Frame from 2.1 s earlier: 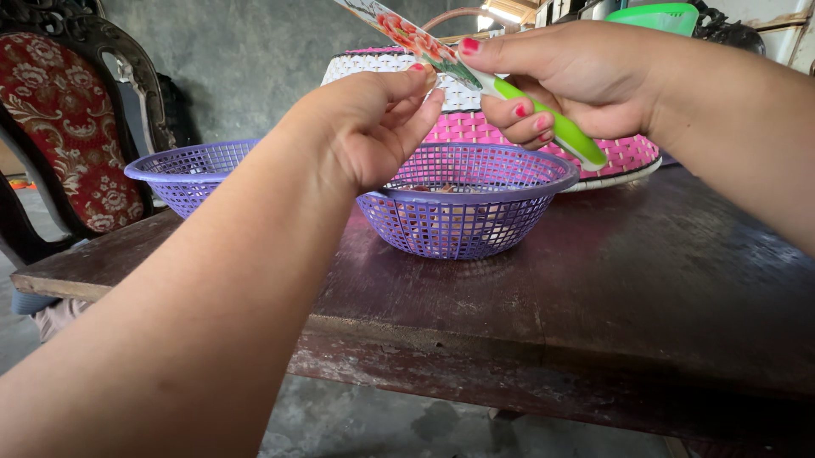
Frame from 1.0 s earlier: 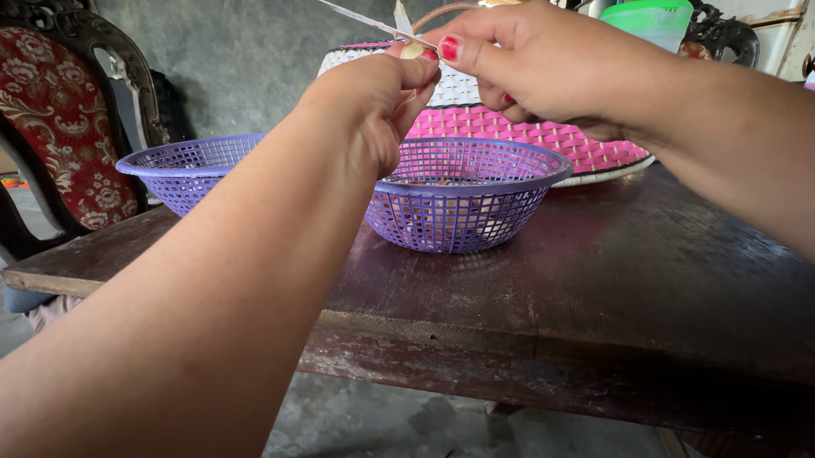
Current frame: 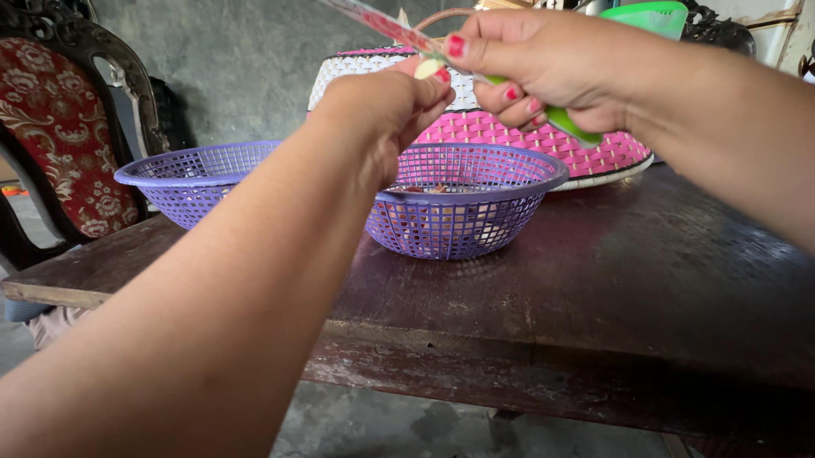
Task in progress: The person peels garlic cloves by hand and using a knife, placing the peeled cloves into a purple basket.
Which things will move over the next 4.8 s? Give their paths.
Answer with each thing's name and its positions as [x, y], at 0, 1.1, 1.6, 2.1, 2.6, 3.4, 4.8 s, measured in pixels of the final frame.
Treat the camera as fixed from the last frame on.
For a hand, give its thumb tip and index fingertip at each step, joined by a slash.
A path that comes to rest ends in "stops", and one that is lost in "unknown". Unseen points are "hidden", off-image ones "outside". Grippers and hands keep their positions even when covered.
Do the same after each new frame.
floral knife with green handle: [446, 60] [467, 66] [455, 67] [451, 68] [465, 57] [464, 57] [483, 58]
garlic clove: [428, 69] [438, 76] [418, 67] [423, 74] [411, 60] [408, 57] [420, 89]
left hand: [442, 81]/[441, 59] [434, 83]/[440, 72] [434, 82]/[412, 62] [440, 89]/[414, 60] [416, 57]/[417, 61] [418, 58]/[420, 55] [415, 84]/[430, 93]
right hand: [451, 44]/[459, 65] [474, 45]/[483, 72] [457, 45]/[463, 72] [461, 55]/[462, 71] [471, 35]/[481, 58] [467, 35]/[474, 60] [477, 45]/[487, 68]

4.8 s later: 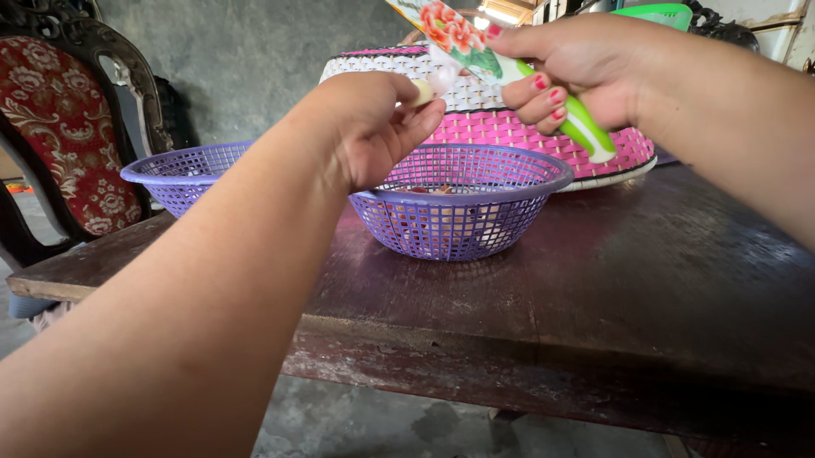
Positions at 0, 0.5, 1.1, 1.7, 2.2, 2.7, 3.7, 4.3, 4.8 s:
floral knife with green handle: [484, 61] [481, 86] [467, 85] [471, 95] [474, 106] [473, 107] [476, 115] [476, 118] [468, 74]
garlic clove: [422, 92] [424, 97] [440, 100] hidden hidden hidden hidden hidden hidden
garlic clove: hidden hidden hidden hidden hidden hidden hidden [465, 161] [447, 93]
left hand: [417, 87]/[431, 95] [421, 108]/[428, 86] [430, 98]/[428, 89] [269, 109]/[253, 119] [389, 189]/[386, 184] [394, 199]/[389, 202] [465, 218]/[474, 207] [470, 186]/[453, 175] [440, 100]/[446, 102]
right hand: [478, 48]/[488, 71] [489, 74]/[495, 96] [470, 62]/[484, 95] [472, 81]/[487, 99] [474, 92]/[486, 115] [477, 93]/[486, 111] [479, 98]/[490, 118] [485, 108]/[494, 118] [485, 53]/[480, 87]

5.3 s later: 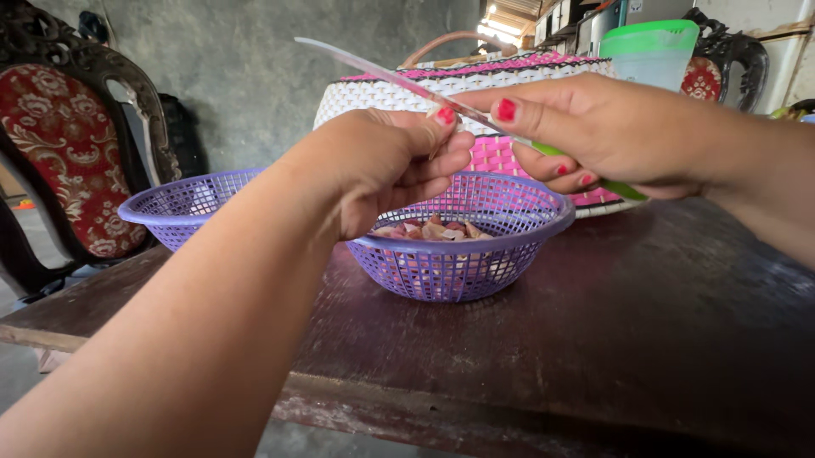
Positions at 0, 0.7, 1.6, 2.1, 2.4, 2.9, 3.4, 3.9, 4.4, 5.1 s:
floral knife with green handle: [466, 111] [468, 117] [489, 102] [489, 105] [493, 99] [501, 109] [487, 115] [484, 110] [482, 104] [498, 105]
garlic clove: [455, 122] [463, 135] [465, 126] [466, 133] [467, 129] [477, 139] [455, 126] [477, 116] [461, 107] [466, 107]
left hand: [445, 124]/[458, 137] [459, 126]/[464, 150] [477, 133]/[481, 153] [460, 120]/[460, 149] [460, 111]/[468, 135] [470, 134]/[481, 141] [453, 127]/[454, 125] [465, 115]/[469, 119] [454, 103]/[460, 109] [460, 102]/[466, 109]
right hand: [504, 114]/[454, 113] [492, 111]/[459, 135] [518, 79]/[526, 125] [515, 79]/[538, 131] [522, 74]/[530, 127] [525, 89]/[544, 126] [513, 95]/[531, 141] [512, 104]/[511, 134] [509, 95]/[511, 133] [513, 77]/[512, 111]

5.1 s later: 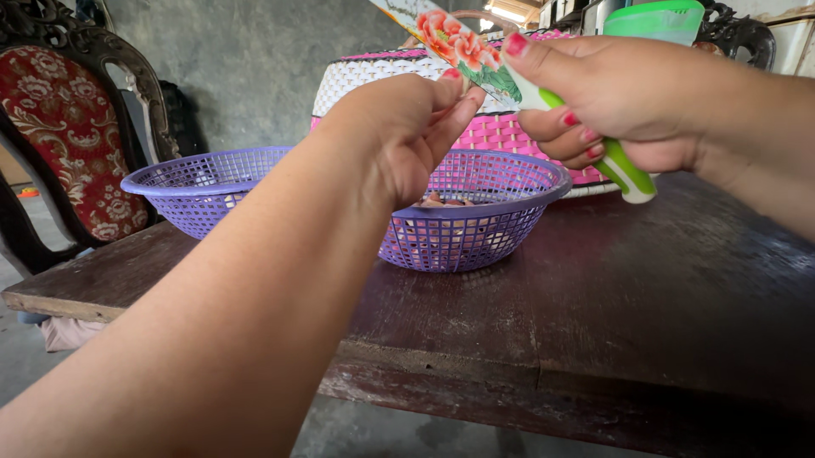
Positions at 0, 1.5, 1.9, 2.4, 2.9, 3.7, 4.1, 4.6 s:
garlic clove: [463, 84] [468, 110] [454, 102] [455, 95] [455, 102] [459, 105] [467, 106] [461, 99]
left hand: [457, 79]/[464, 86] [462, 107]/[467, 111] [453, 102]/[456, 104] [455, 93]/[459, 95] [453, 104]/[452, 108] [457, 97]/[460, 101] [469, 110]/[467, 113] [475, 112]/[466, 114]
right hand: [511, 49]/[510, 86] [512, 60]/[550, 108] [501, 52]/[534, 102] [510, 70]/[516, 99] [501, 63]/[569, 117] [497, 66]/[536, 114] [502, 70]/[548, 118] [514, 71]/[532, 106]

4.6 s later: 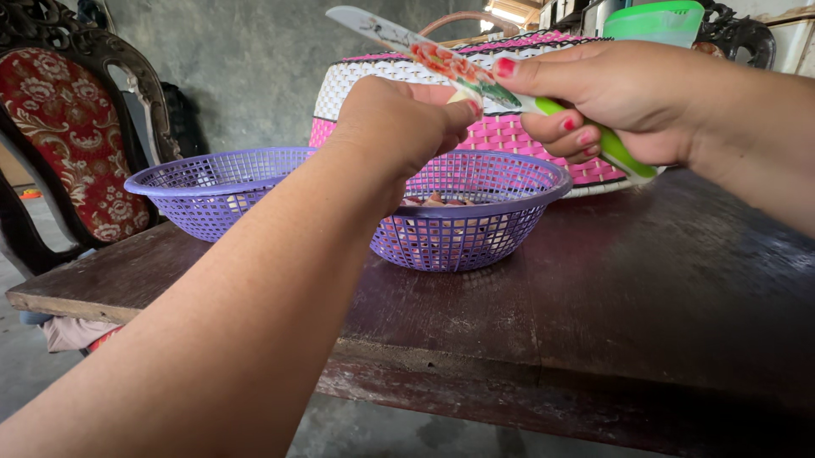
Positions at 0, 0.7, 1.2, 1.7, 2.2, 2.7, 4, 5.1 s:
floral knife with green handle: [489, 88] [507, 88] [502, 110] [502, 115] [502, 114] [497, 103] [464, 85] [481, 78]
garlic clove: [463, 99] [415, 83] hidden hidden hidden hidden hidden hidden
garlic clove: hidden hidden hidden hidden [447, 179] [438, 98] [457, 94] [453, 81]
left hand: [477, 113]/[468, 114] [408, 79]/[413, 86] [314, 117]/[312, 112] [452, 218]/[456, 211] [448, 198]/[438, 194] [435, 107]/[455, 108] [451, 94]/[456, 93] [458, 92]/[458, 90]
right hand: [517, 72]/[534, 107] [515, 72]/[555, 112] [505, 98]/[519, 121] [506, 100]/[527, 124] [512, 101]/[536, 135] [512, 79]/[574, 128] [491, 98]/[446, 84] [504, 72]/[471, 95]

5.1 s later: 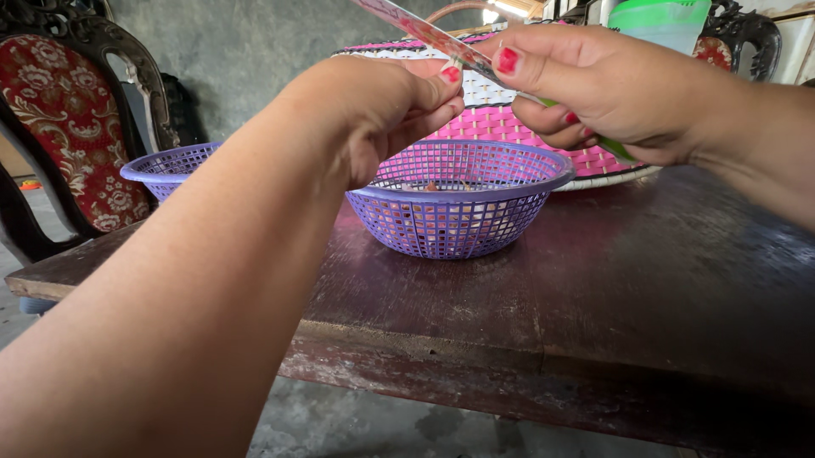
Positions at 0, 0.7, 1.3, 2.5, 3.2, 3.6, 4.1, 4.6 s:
floral knife with green handle: [481, 65] [487, 69] [511, 38] [508, 66] [490, 63] [495, 66] [493, 74] [505, 83]
garlic clove: [453, 69] [470, 82] [473, 57] [468, 93] [455, 59] [467, 59] [465, 72] [468, 100]
left hand: [459, 80]/[459, 78] [482, 95]/[470, 92] [486, 79]/[468, 42] [464, 98]/[478, 92] [450, 44]/[458, 57] [461, 36]/[469, 60] [456, 55]/[462, 76] [466, 103]/[474, 105]
right hand: [504, 58]/[472, 83] [506, 62]/[512, 98] [529, 9]/[539, 64] [531, 50]/[532, 76] [510, 45]/[494, 76] [512, 46]/[509, 74] [513, 51]/[515, 77] [521, 68]/[521, 92]

